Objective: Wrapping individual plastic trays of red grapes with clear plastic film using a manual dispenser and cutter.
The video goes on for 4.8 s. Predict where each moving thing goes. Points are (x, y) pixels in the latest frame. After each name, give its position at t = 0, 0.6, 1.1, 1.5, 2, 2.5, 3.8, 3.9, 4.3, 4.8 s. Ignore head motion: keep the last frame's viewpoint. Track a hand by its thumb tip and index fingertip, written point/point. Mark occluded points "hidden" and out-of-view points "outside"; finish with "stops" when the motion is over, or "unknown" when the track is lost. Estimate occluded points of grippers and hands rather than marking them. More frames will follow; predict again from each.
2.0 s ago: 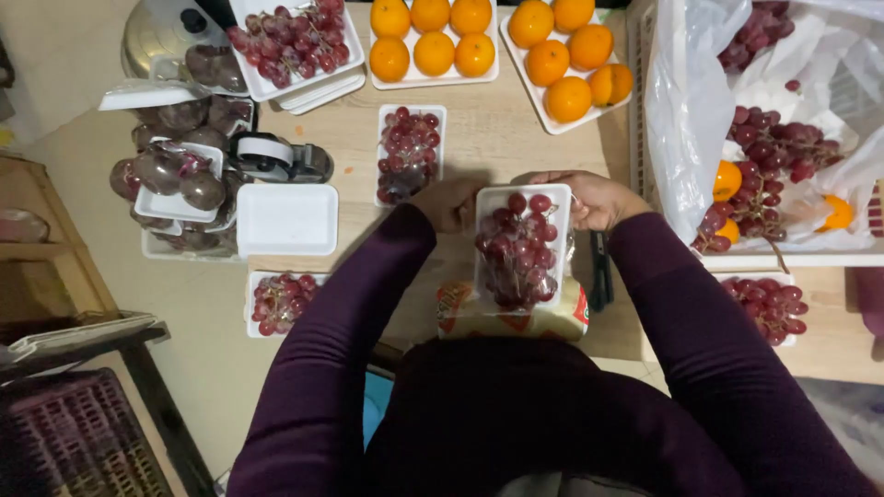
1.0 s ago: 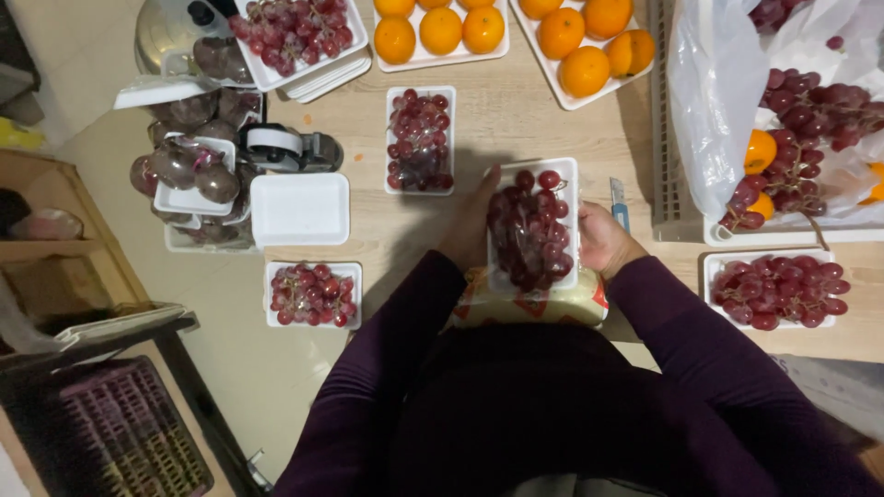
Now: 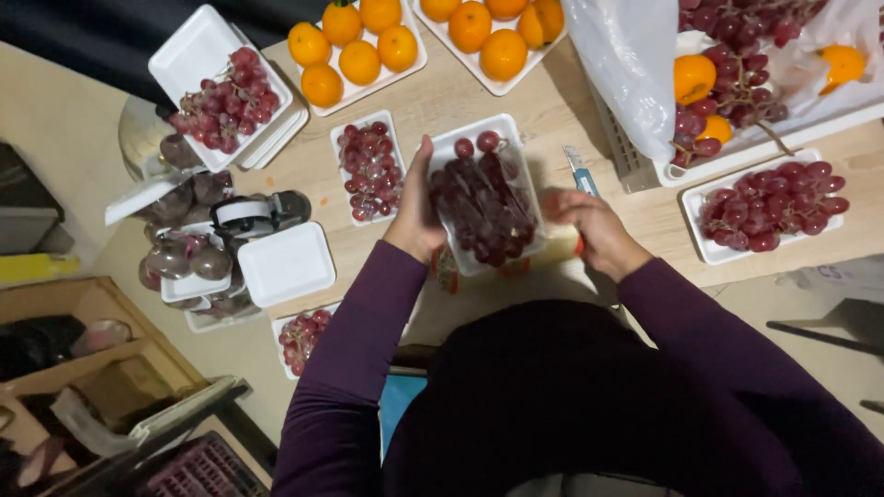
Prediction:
white tray of red grapes: (485, 195) (505, 239) (546, 281) (519, 260) (509, 251) (507, 257) (514, 253) (518, 256) (506, 253) (511, 257)
yellow roll of cling film: (514, 254) (524, 211) (505, 198) (493, 161) stops
blue utility knife: (583, 178) (583, 178) (583, 178) (583, 178) (583, 178) (583, 178) (583, 178) (583, 178) (585, 186) (616, 191)
left hand: (427, 120)/(481, 149) (449, 168)/(481, 197) (505, 218)/(526, 245) (472, 200)/(491, 223) (472, 188)/(481, 220) (474, 181)/(478, 223) (418, 182)/(479, 206) (461, 177)/(484, 201) (479, 173)/(492, 206) (475, 187)/(494, 192)
right hand: (556, 209)/(555, 194) (546, 157)/(549, 138) (540, 155)/(549, 134) (534, 126)/(553, 106) (551, 124)/(582, 97) (586, 161)/(506, 197) (522, 177)/(512, 187) (517, 176)/(504, 189) (587, 192)/(602, 171) (655, 222)/(634, 180)

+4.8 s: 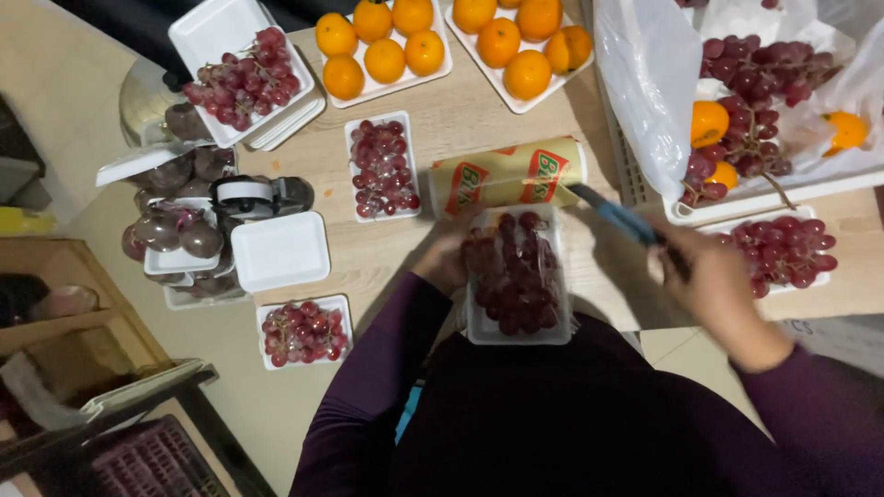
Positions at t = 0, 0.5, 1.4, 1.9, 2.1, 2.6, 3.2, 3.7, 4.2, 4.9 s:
white tray of red grapes: (515, 275) (511, 274) (492, 267) (495, 285) (489, 263) (534, 273) (541, 283) (543, 288) (537, 277) (537, 278)
blue utility knife: (628, 224) (565, 184) (595, 190) (488, 188) hidden hidden hidden hidden hidden hidden
left hand: (489, 201)/(507, 209) (502, 194)/(488, 219) (479, 184)/(511, 218) (486, 190)/(523, 232) (451, 156)/(480, 184) (502, 156)/(528, 186) (490, 177)/(525, 202) (461, 232)/(484, 191) (460, 220)/(528, 219) (466, 204)/(530, 227)
right hand: (660, 259)/(646, 215) (598, 183)/(573, 181) (592, 181)/(566, 181) (467, 190)/(467, 185) (510, 229)/(511, 193) (563, 216)/(543, 225) (578, 185)/(577, 188) (593, 204)/(601, 203) (587, 226)/(599, 195) (617, 206)/(609, 197)

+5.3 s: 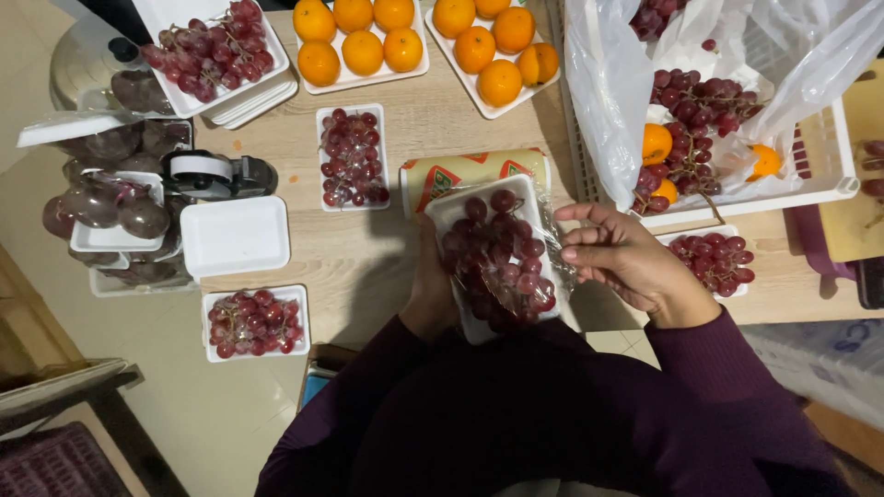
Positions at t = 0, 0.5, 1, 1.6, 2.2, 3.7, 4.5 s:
white tray of red grapes: (497, 258) (498, 259) (501, 262) (505, 265) (511, 267) (470, 238) (462, 211)
left hand: (421, 219)/(492, 229) (414, 204)/(491, 220) (424, 202)/(492, 230) (441, 209)/(497, 230) (441, 222)/(498, 248) (406, 208)/(466, 217) (389, 178)/(469, 179)
right hand: (567, 253)/(560, 216) (561, 235)/(553, 236) (561, 214)/(557, 219) (579, 212)/(565, 215) (586, 194)/(578, 198) (551, 216)/(541, 214) (568, 179)/(564, 189)

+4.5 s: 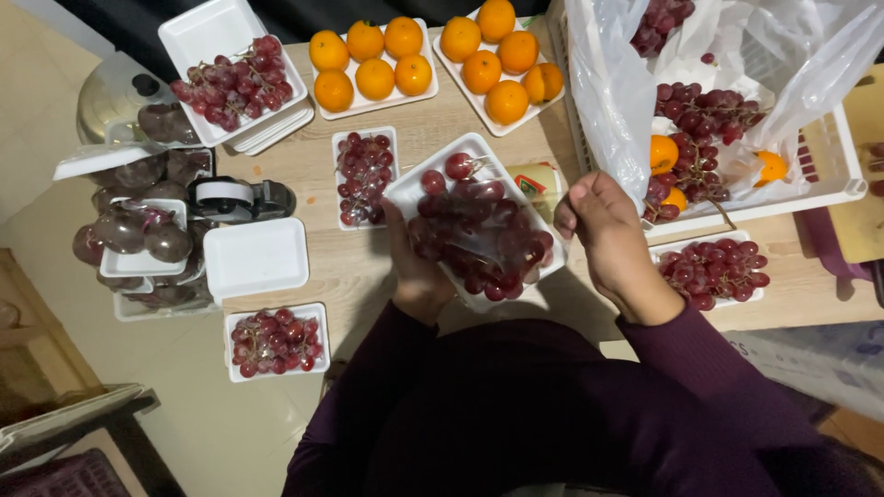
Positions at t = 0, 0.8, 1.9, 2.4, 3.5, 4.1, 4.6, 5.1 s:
white tray of red grapes: (474, 224) (506, 207) (524, 261) (513, 118) (523, 219) (528, 234) (542, 245) (552, 250)
left hand: (404, 194)/(480, 192) (407, 175)/(482, 136) (470, 164)/(559, 188) (384, 159)/(464, 75) (417, 158)/(528, 169) (463, 178)/(540, 171) (480, 208)/(551, 198) (488, 212)/(551, 208)
right hand: (574, 189)/(571, 199) (543, 231)/(521, 228) (562, 174)/(536, 177) (593, 163)/(593, 132) (588, 141)/(580, 146) (606, 132)/(598, 136) (619, 144)/(612, 148) (582, 167)/(574, 171)

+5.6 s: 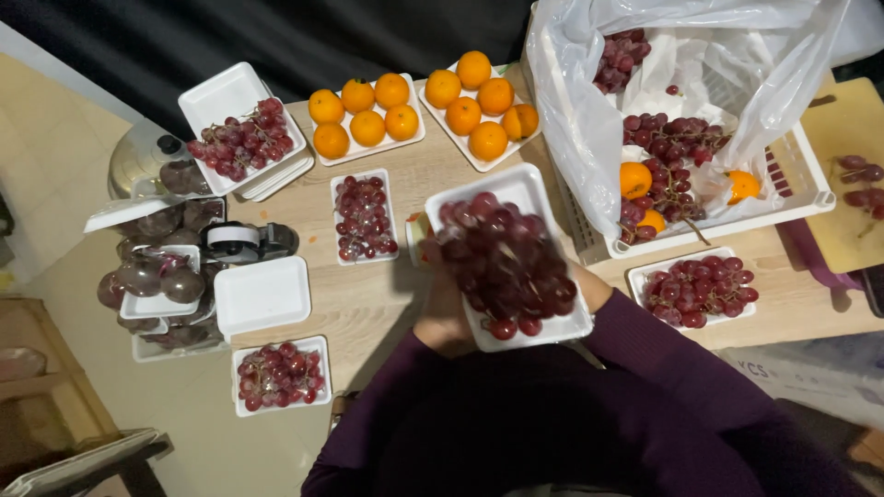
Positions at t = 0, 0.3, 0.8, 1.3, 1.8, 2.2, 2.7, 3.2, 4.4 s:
white tray of red grapes: (507, 257) (471, 230) (453, 223) (452, 220) (466, 221) (469, 236) (471, 235) (462, 231) (474, 262)
left hand: (517, 267)/(527, 251) (494, 239)/(512, 227) (463, 221)/(503, 218) (414, 203)/(484, 206) (379, 199)/(478, 201) (346, 208)/(456, 194) (378, 187)/(469, 166) (375, 206)/(441, 189) (396, 215)/(464, 201)
right hand: (540, 219)/(533, 202) (563, 216)/(553, 212) (527, 218)/(529, 223) (539, 195)/(534, 210) (574, 177)/(575, 186) (563, 187)/(564, 197) (495, 220)/(475, 220) (483, 227)/(461, 220) (479, 200)/(481, 213)

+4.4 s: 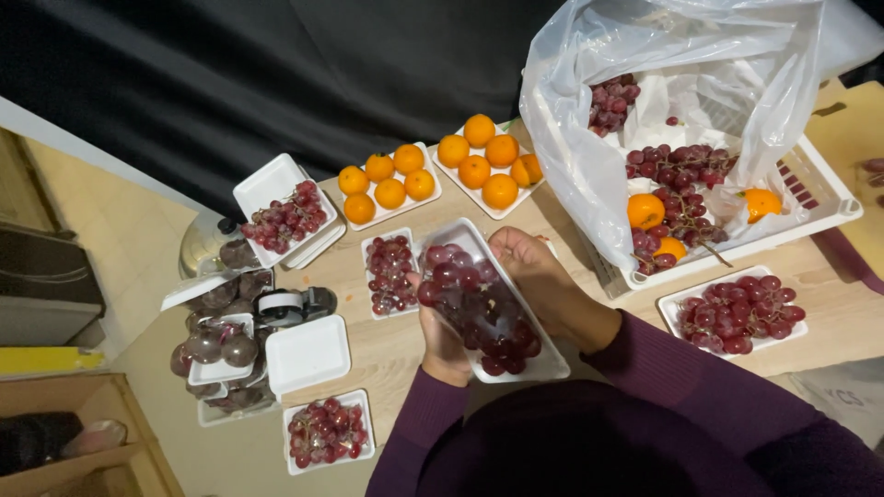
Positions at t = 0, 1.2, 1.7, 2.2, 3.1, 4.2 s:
white tray of red grapes: (486, 302) (517, 282) (565, 232) (546, 202) (502, 309) (411, 368)
left hand: (410, 267)/(471, 248) (453, 226)/(498, 239) (504, 259)/(531, 280) (559, 278)/(539, 263) (423, 327)/(456, 315) (373, 337)/(376, 349)
right hand: (484, 246)/(488, 256) (541, 201)/(531, 227) (603, 176)/(609, 195) (630, 156)/(592, 174) (529, 244)/(520, 245) (580, 354)/(575, 344)

